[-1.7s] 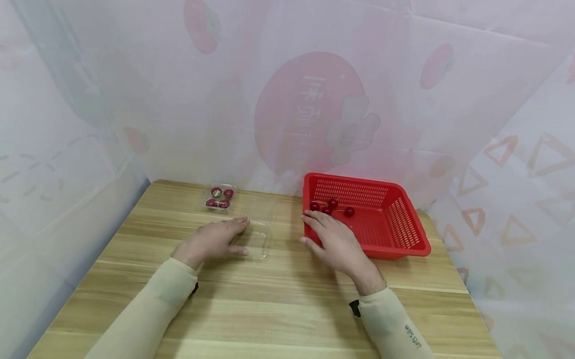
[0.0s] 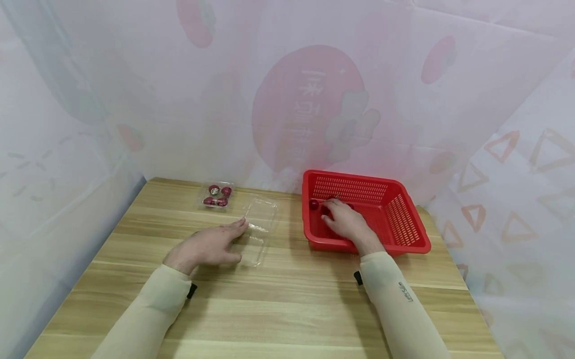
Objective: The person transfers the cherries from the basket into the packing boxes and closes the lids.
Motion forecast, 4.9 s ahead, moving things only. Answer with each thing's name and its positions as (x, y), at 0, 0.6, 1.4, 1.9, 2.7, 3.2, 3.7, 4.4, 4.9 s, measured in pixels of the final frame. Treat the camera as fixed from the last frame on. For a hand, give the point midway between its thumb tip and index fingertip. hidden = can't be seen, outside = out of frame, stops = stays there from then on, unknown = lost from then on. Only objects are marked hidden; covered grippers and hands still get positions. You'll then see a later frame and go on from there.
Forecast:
dark red cherry: (325, 209) (326, 211) (328, 216) (329, 218) (324, 214) (318, 211) (307, 213) (282, 226) (271, 236)
right hand: (314, 210) (314, 212) (315, 217) (317, 221) (312, 216) (308, 213) (297, 214) (274, 226) (264, 236)

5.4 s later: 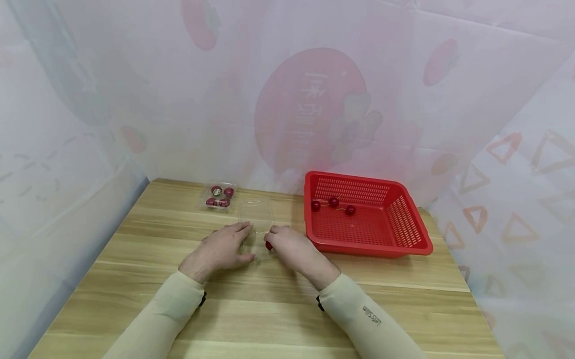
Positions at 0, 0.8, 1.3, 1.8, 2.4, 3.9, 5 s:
right hand: (264, 246) (261, 245) (269, 229) (290, 216) (312, 209) (334, 213) (339, 218)

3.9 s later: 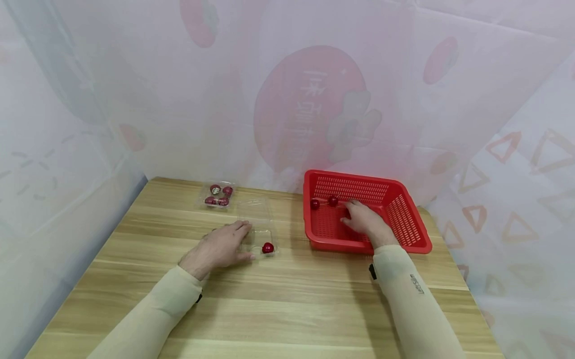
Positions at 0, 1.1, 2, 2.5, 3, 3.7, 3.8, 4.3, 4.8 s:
dark red cherry: hidden (348, 214) (337, 209) (329, 206) (323, 206) (305, 210) (302, 212) (287, 220) (275, 228)
right hand: (334, 212) (338, 217) (327, 210) (319, 209) (313, 208) (297, 211) (293, 212) (279, 220) (268, 228)

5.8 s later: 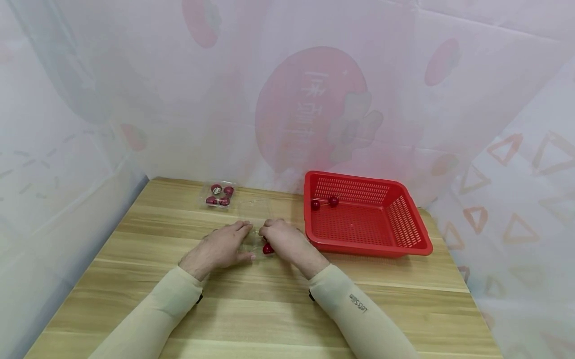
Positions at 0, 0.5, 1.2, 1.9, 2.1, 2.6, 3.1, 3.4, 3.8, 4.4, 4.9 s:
dark red cherry: (315, 204) (315, 204) (315, 204) (315, 204) (315, 204) (315, 204) (316, 209) (315, 211) (317, 214) stops
right hand: (257, 238) (263, 227) (285, 209) (300, 202) (303, 199) (306, 202) (306, 210) (306, 210) (306, 210) (310, 216) (311, 215)

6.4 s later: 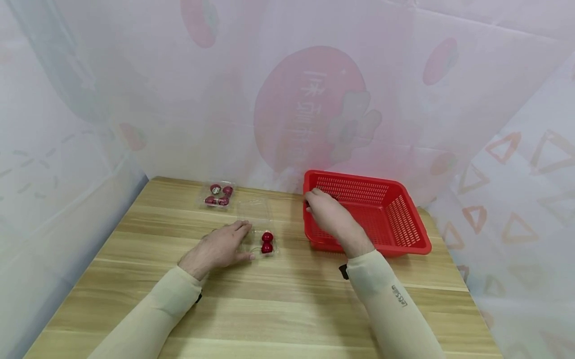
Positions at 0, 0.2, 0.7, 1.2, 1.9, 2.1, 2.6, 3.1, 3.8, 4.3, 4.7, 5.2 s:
dark red cherry: (307, 203) (303, 205) (289, 215) (273, 226) (259, 238) (256, 241) (254, 248) stops
right hand: (299, 207) (295, 209) (280, 216) (266, 226) (252, 237) (250, 241) (245, 243) (259, 228) (287, 209) (301, 205) (311, 205) (317, 205)

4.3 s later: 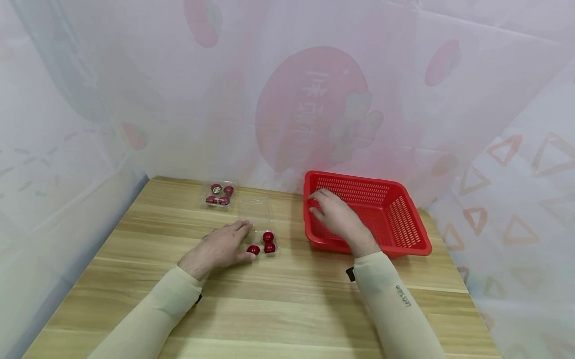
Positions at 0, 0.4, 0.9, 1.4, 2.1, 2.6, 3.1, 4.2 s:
dark red cherry: (333, 202) (333, 202) (333, 202) (333, 202) (334, 208) (335, 214) stops
right hand: (302, 206) (312, 206) (318, 205) (319, 208) (323, 208) (326, 215) (324, 217) (318, 219)

